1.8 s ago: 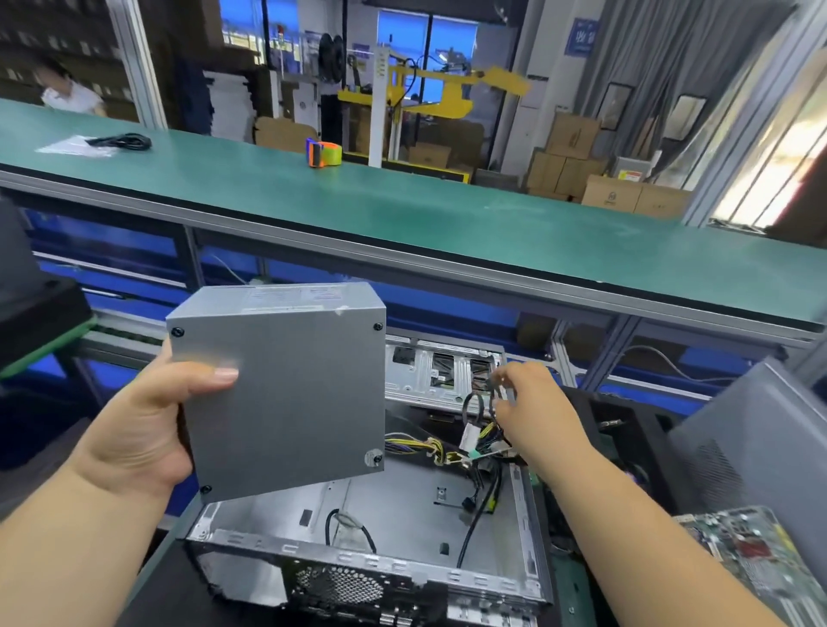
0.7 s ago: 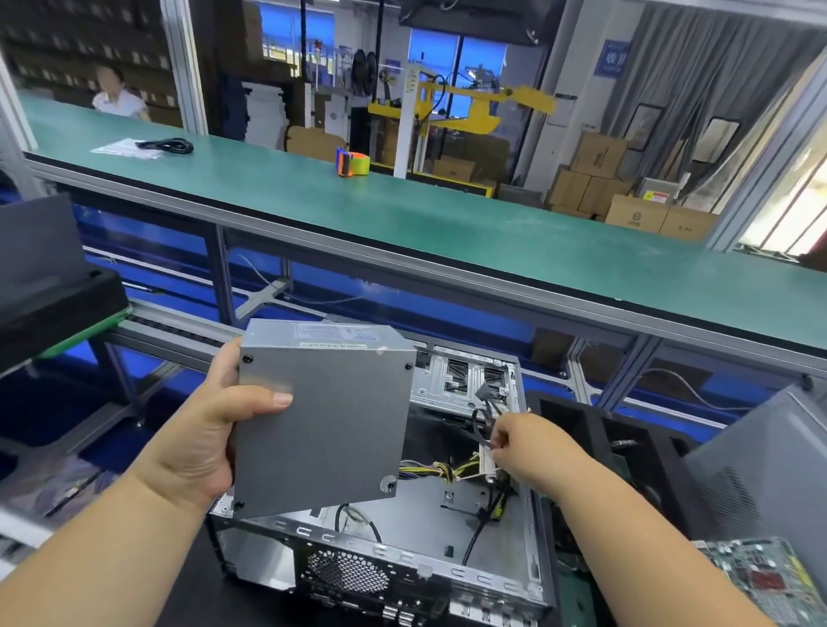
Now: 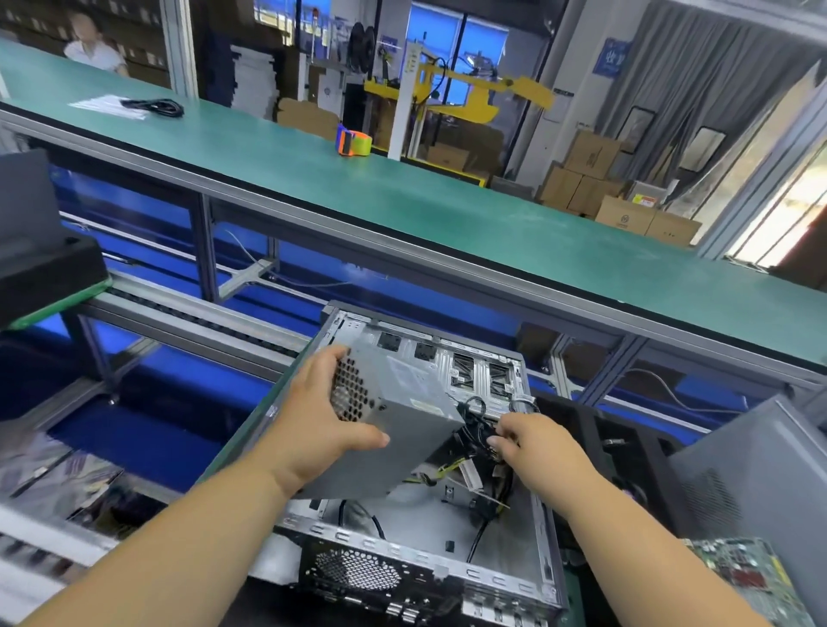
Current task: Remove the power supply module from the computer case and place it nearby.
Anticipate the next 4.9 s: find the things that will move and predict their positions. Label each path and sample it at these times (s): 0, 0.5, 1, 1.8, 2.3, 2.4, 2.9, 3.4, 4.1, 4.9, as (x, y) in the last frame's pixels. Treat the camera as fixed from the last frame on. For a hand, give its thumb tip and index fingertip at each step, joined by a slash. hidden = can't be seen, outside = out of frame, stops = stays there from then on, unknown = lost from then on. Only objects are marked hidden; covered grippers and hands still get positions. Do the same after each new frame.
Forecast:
gray metal power supply with wires: (381, 420) (381, 456) (356, 458) (334, 453) stops
black cable bundle with white tag: (481, 427) (479, 437) (480, 436) (484, 431) (504, 435) (504, 436) (503, 438) (474, 451) (493, 418) (493, 402)
left hand: (387, 437)/(358, 350) (374, 480)/(364, 395) (343, 481)/(328, 391) (483, 452)/(485, 404) (471, 436)/(478, 441) (458, 440)/(471, 446) (456, 486)/(454, 494) (440, 492)/(441, 497) (492, 459)/(480, 439) (494, 418)/(478, 413)
right hand: (489, 435)/(505, 448) (487, 435)/(490, 448) (484, 437)/(481, 448) (487, 437)/(485, 443) (540, 442)/(512, 425) (529, 439)/(510, 427) (552, 438)/(527, 443) (488, 451)/(476, 448) (505, 409)/(515, 416) (509, 402)/(505, 402)

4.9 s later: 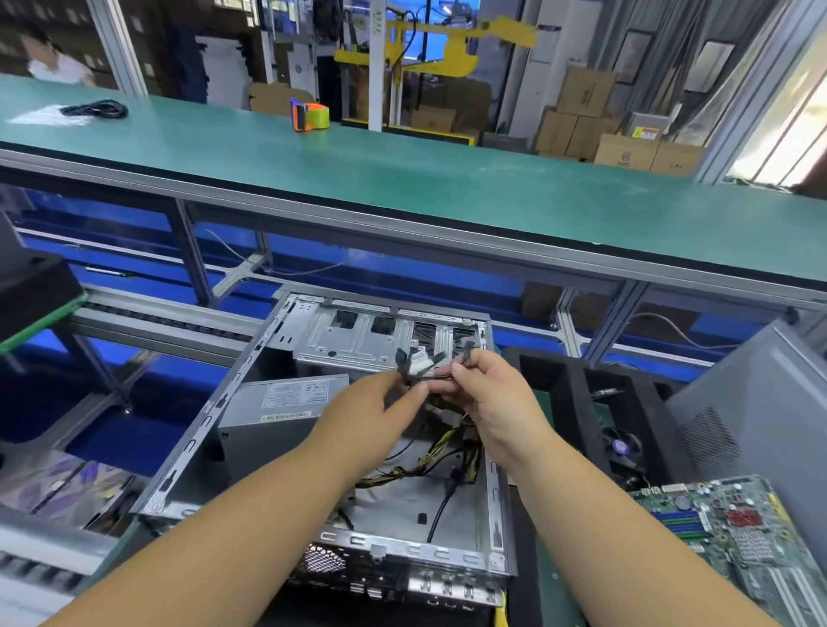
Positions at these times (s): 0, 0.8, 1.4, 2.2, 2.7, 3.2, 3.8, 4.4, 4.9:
black cable bundle with white tag: (433, 368) (426, 387) (397, 402) (447, 429) (463, 373) (477, 347) (486, 400) (507, 395) (538, 379)
left hand: (427, 385)/(420, 382) (361, 328)/(379, 328) (341, 333)/(334, 335) (402, 350)/(452, 330) (370, 284)/(410, 247) (311, 167)/(310, 132) (414, 385)/(405, 345) (492, 370)/(483, 384) (439, 458)/(449, 444)
right hand: (452, 366)/(446, 366) (497, 385)/(475, 370) (456, 404)/(459, 414) (480, 458)/(479, 440) (517, 405)/(502, 404) (532, 372)/(522, 372) (574, 363)/(552, 368) (459, 411)/(458, 340) (525, 350)/(493, 359)

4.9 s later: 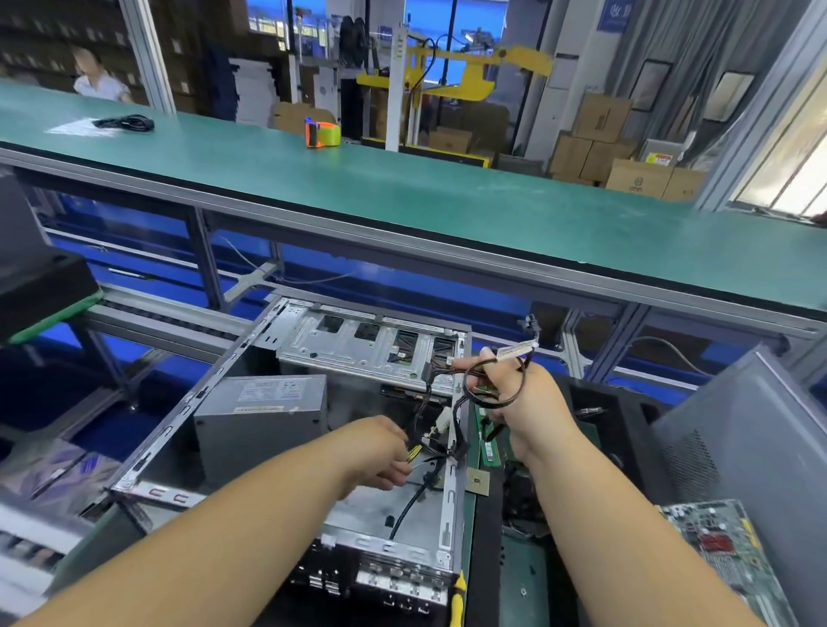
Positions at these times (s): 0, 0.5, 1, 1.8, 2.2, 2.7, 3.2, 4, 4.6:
black cable bundle with white tag: (485, 381) (460, 388) (422, 399) (450, 378) (558, 349) (681, 407) (600, 425) (603, 440) (603, 440)
left hand: (401, 457)/(412, 445) (415, 435)/(433, 431) (421, 414)/(424, 419) (422, 432)/(411, 437) (425, 421)/(435, 409) (503, 398)/(526, 394) (498, 405)/(522, 403) (432, 398)/(450, 397) (297, 377)/(311, 368)
right hand: (487, 357)/(455, 364) (468, 370)/(459, 360) (411, 437)/(409, 360) (454, 418)/(434, 375) (537, 376)/(541, 342) (646, 419)/(647, 411) (596, 436)/(621, 427) (504, 391)/(503, 369) (413, 382)/(398, 377)

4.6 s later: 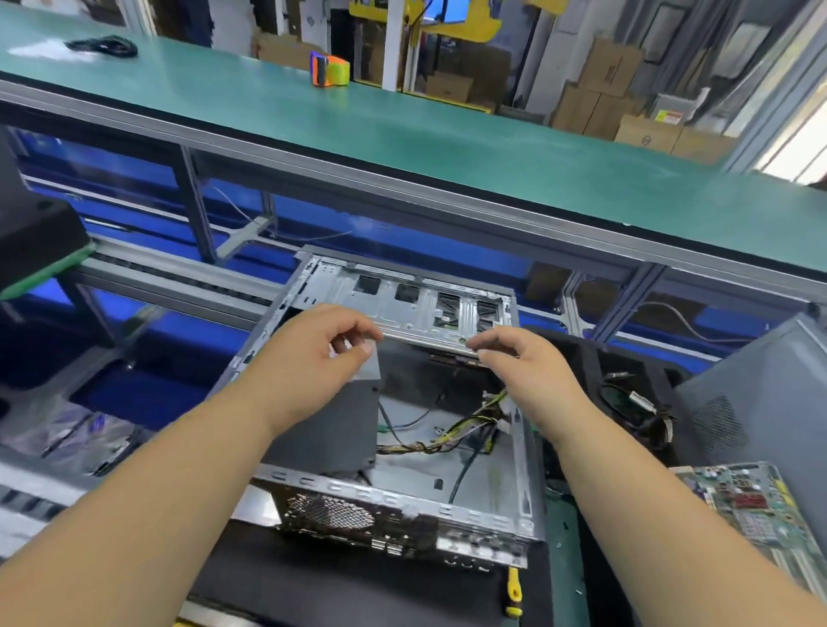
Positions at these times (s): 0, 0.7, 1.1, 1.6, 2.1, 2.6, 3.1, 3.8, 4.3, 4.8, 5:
gray metal power supply with wires: (329, 420) (315, 406) (311, 402) (308, 383) (308, 383) (308, 383) (308, 383) (308, 383) (309, 411) (322, 409) (338, 386)
left hand: (369, 344)/(384, 335) (339, 410)/(337, 336) (340, 407)/(335, 334) (374, 412)/(383, 333) (471, 440)/(467, 408) (475, 408)/(479, 398) (451, 433)/(442, 426) (453, 409)/(484, 389) (318, 434)/(348, 325) (338, 436)/(366, 343) (337, 418)/(377, 323)
right hand: (481, 350)/(468, 345) (425, 471)/(421, 447) (406, 438)/(409, 441) (470, 385)/(462, 388) (469, 373)/(470, 377) (476, 379)/(465, 370) (477, 351)/(469, 347) (460, 384)/(439, 370) (465, 372)/(437, 377) (400, 443)/(397, 386) (410, 455)/(403, 401)

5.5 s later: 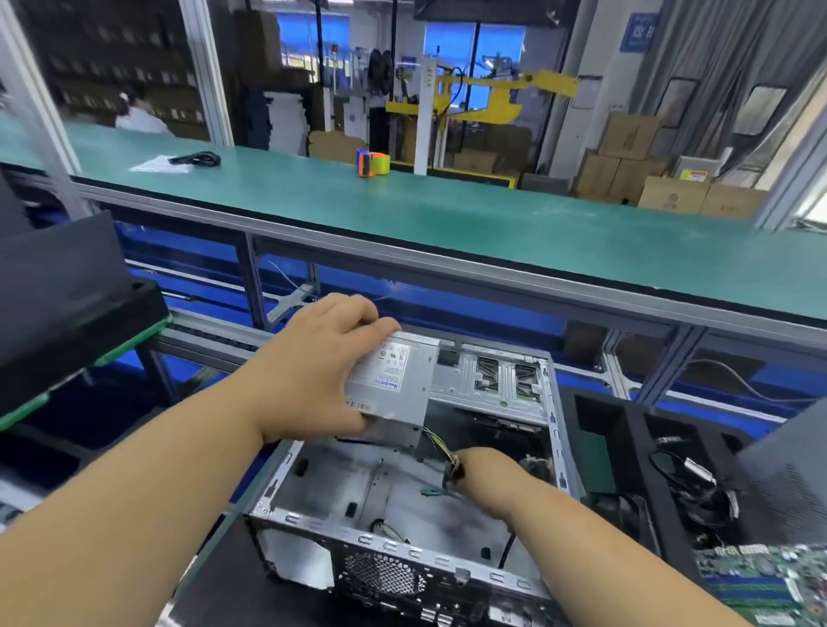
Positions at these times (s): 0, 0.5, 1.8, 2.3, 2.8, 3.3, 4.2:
gray metal power supply with wires: (377, 385) (318, 327) (666, 392) (676, 412) (636, 420) (613, 434) (621, 436)
left hand: (382, 421)/(397, 321) (333, 378)/(310, 263) (623, 366)/(629, 373) (639, 427)/(596, 372) (611, 463)/(578, 390) (599, 459)/(574, 394) (614, 462)/(600, 403)
right hand: (453, 483)/(452, 486) (415, 401)/(406, 403) (713, 409)/(703, 370) (681, 403)/(727, 380) (628, 417)/(674, 405) (599, 435)/(640, 427) (592, 451)/(603, 420)

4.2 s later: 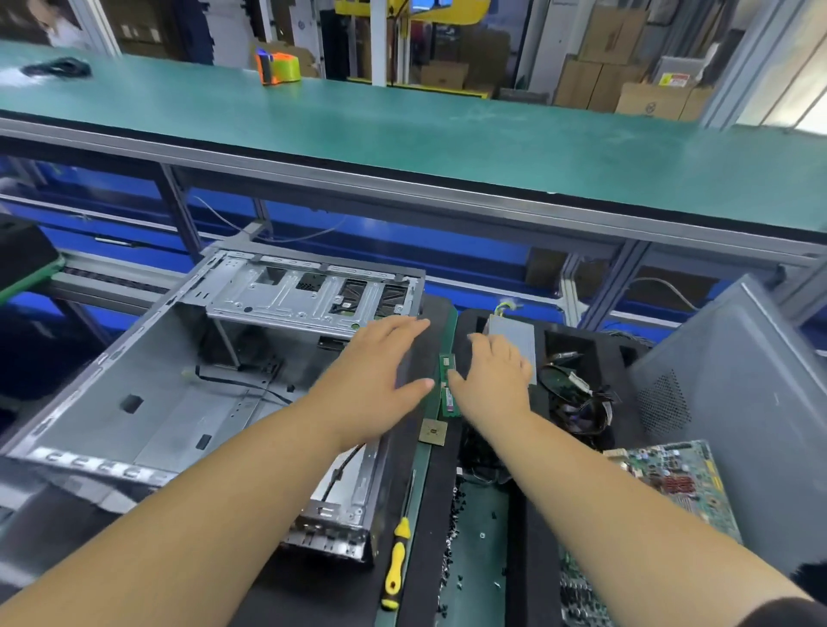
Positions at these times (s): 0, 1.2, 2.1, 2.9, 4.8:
gray metal power supply with wires: (512, 346) (512, 346) (505, 343) (577, 338) (523, 315)
left hand: (430, 375)/(426, 313) (307, 384)/(325, 354) (424, 330)/(437, 309) (511, 347)/(506, 278) (531, 281)/(517, 304)
right hand: (451, 367)/(470, 335) (484, 388)/(496, 395) (486, 342)/(544, 319) (573, 350)/(586, 278) (510, 363)/(554, 306)

